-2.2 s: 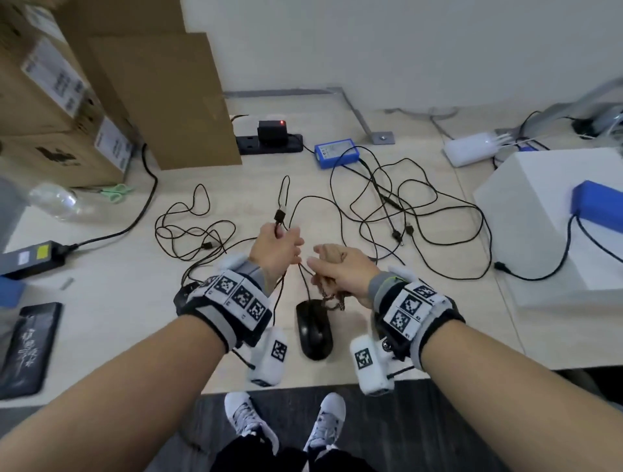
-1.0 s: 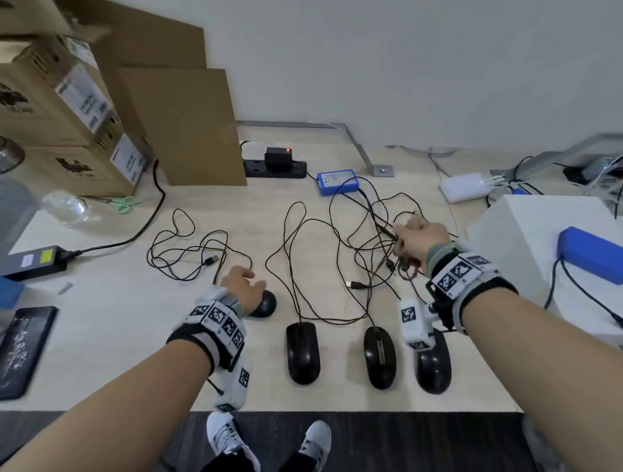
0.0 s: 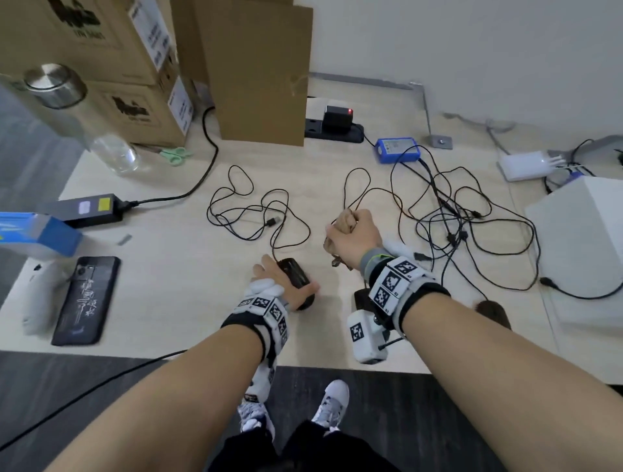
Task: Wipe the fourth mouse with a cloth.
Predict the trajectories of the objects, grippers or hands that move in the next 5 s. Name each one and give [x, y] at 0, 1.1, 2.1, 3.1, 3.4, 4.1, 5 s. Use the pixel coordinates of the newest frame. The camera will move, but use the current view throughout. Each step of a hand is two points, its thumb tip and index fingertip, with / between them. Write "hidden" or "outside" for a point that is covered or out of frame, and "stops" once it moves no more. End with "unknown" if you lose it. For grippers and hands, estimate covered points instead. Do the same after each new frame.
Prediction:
black wired mouse: [295, 282] [292, 236] [300, 145] [277, 112] [289, 89] [286, 82] [246, 68]
brown patterned cloth: [341, 232] [341, 219] [330, 105] [305, 74] [334, 62] [387, 59] [283, 64]
black mouse cable: [255, 211] [254, 215] [296, 228] [289, 218] [289, 220] [276, 224] [278, 223]
left hand: [316, 286]/[269, 268] [305, 262]/[288, 225] [276, 105]/[321, 120] [245, 18]/[309, 80] [239, 13]/[320, 81] [310, 130]/[294, 97] [304, 98]/[291, 100]
right hand: [334, 232]/[347, 224] [347, 212]/[353, 217] [335, 115]/[322, 92] [302, 120]/[278, 79] [338, 93]/[323, 50] [406, 29]/[394, 44] [299, 93]/[273, 50]

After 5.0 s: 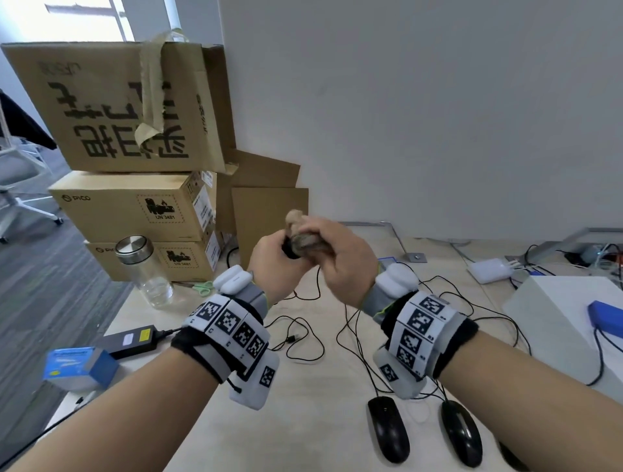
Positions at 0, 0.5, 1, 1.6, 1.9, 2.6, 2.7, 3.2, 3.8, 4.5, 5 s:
black wired mouse: [292, 248] [311, 229] [303, 236] [308, 248] [297, 248] [287, 244] [293, 246] [303, 236] [300, 237] [298, 238] [288, 241]
brown patterned cloth: [304, 236] [349, 208] [321, 220] [317, 219] [306, 220] [302, 221] [306, 222] [343, 190] [316, 205] [319, 206] [288, 218]
black mouse cable: [298, 333] [306, 310] [311, 302] [310, 312] [307, 314] [301, 306] [303, 306] [306, 316] [307, 316] [300, 318] [302, 309]
left hand: [315, 250]/[307, 251] [302, 219]/[303, 219] [298, 218]/[308, 219] [280, 200]/[320, 223] [268, 196]/[319, 214] [282, 207]/[303, 213] [290, 210]/[307, 219] [289, 214]/[318, 237] [286, 214]/[313, 230] [283, 217]/[311, 238] [281, 220]/[298, 222]
right hand: [313, 249]/[298, 231] [347, 201]/[348, 195] [327, 222]/[320, 209] [318, 223]/[311, 207] [297, 251]/[288, 226] [299, 250]/[289, 221] [309, 241]/[297, 215] [340, 190]/[346, 181] [311, 217]/[315, 209] [315, 212]/[327, 218] [291, 243]/[288, 216]

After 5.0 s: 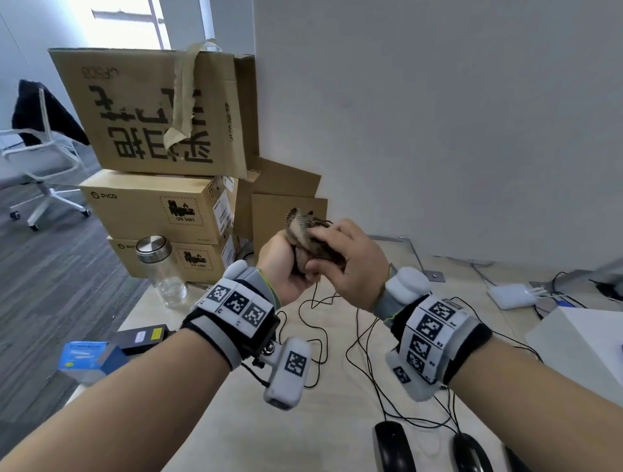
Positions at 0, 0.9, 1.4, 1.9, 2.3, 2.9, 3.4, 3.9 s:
black wired mouse: [306, 255] [312, 264] [313, 258] [320, 256] [317, 264] [320, 255] stops
brown patterned cloth: [308, 234] [324, 237] [339, 215] [353, 220] [325, 230] [313, 254] [318, 252] [356, 234]
black mouse cable: [314, 326] [316, 336] [309, 336] [311, 330] [314, 334] [314, 337] [313, 338] [302, 337]
left hand: [300, 234]/[317, 237] [309, 226]/[327, 241] [307, 237]/[319, 253] [314, 236]/[321, 257] [302, 214]/[337, 236] [284, 213]/[345, 245] [289, 211]/[345, 244] [328, 271]/[317, 259]
right hand: [309, 259]/[308, 231] [311, 246]/[316, 238] [330, 218]/[330, 215] [346, 217]/[341, 216] [321, 236]/[325, 234] [312, 267]/[314, 260] [314, 262]/[313, 254] [349, 230]/[349, 241]

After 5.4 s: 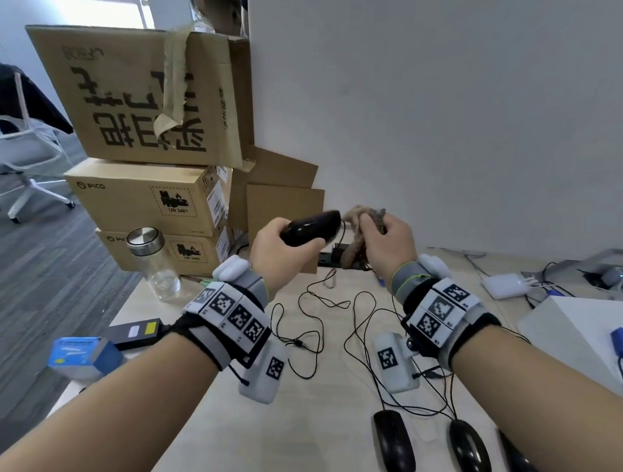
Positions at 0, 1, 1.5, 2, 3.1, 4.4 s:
black wired mouse: [311, 229] [314, 252] [313, 241] [314, 254] [301, 252] [306, 256]
brown patterned cloth: [359, 234] [316, 233] [356, 253] [337, 266] [307, 236] [309, 240]
black mouse cable: [306, 324] [310, 327] [304, 327] [305, 334] [314, 325] [298, 336]
left hand: [323, 240]/[304, 234] [316, 246]/[316, 230] [307, 240]/[309, 232] [315, 247]/[326, 236] [286, 209]/[336, 232] [309, 258]/[297, 195]
right hand: [363, 214]/[360, 231] [322, 239]/[317, 227] [369, 227]/[349, 230] [343, 229]/[328, 242] [303, 251]/[302, 232] [305, 246]/[308, 255]

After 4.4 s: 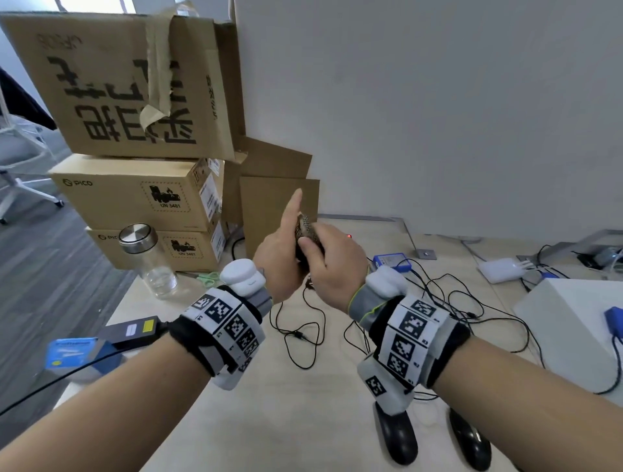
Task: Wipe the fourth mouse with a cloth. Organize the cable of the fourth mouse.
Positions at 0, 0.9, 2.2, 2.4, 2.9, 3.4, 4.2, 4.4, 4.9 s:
black wired mouse: [305, 248] [292, 238] [305, 252] [304, 266] [287, 328] [285, 415] [261, 422] stops
brown patterned cloth: [308, 232] [344, 239] [328, 273] [333, 269] [342, 249] [339, 230] [338, 264] [344, 250] [360, 215]
black mouse cable: [300, 329] [304, 317] [297, 328] [298, 329] [311, 299] [315, 308] [318, 311] [325, 305] [321, 290]
left hand: [308, 250]/[294, 186] [294, 229]/[287, 232] [310, 246]/[307, 234] [312, 261]/[312, 246] [294, 325]/[292, 312] [301, 415]/[295, 398] [327, 287]/[319, 278] [326, 272]/[326, 282] [295, 334]/[281, 336]
right hand: [303, 238]/[307, 247] [368, 209]/[344, 215] [340, 227]/[305, 238] [335, 228]/[322, 241] [336, 221]/[332, 239] [334, 197]/[328, 214] [337, 230]/[330, 245] [345, 220]/[337, 232] [368, 181]/[359, 192]

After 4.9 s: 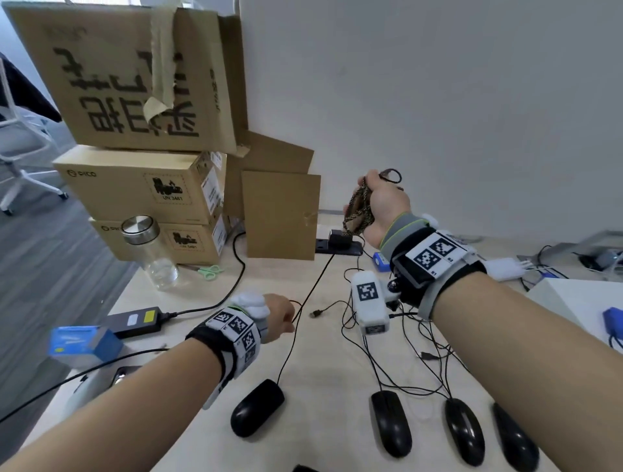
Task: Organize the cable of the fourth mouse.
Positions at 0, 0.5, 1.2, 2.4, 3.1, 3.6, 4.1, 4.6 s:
brown patterned cloth: [359, 208] [358, 217] [359, 226] [351, 209] [375, 185] [344, 214] [381, 196] [357, 214]
black mouse cable: [319, 282] [314, 289] [315, 290] [322, 270] [314, 275] [308, 269] [300, 277] [335, 274]
left hand: [293, 325]/[279, 327] [298, 302]/[288, 289] [332, 250]/[328, 269] [328, 215]/[329, 205] [296, 305]/[276, 309] [327, 202]/[327, 219] [255, 318]/[252, 306] [338, 214]/[342, 231]
right hand: [368, 175]/[359, 186] [355, 168]/[354, 203] [335, 175]/[346, 211] [354, 179]/[349, 191] [377, 150]/[376, 166] [346, 179]/[341, 194] [390, 166]/[383, 183] [359, 185]/[352, 200]

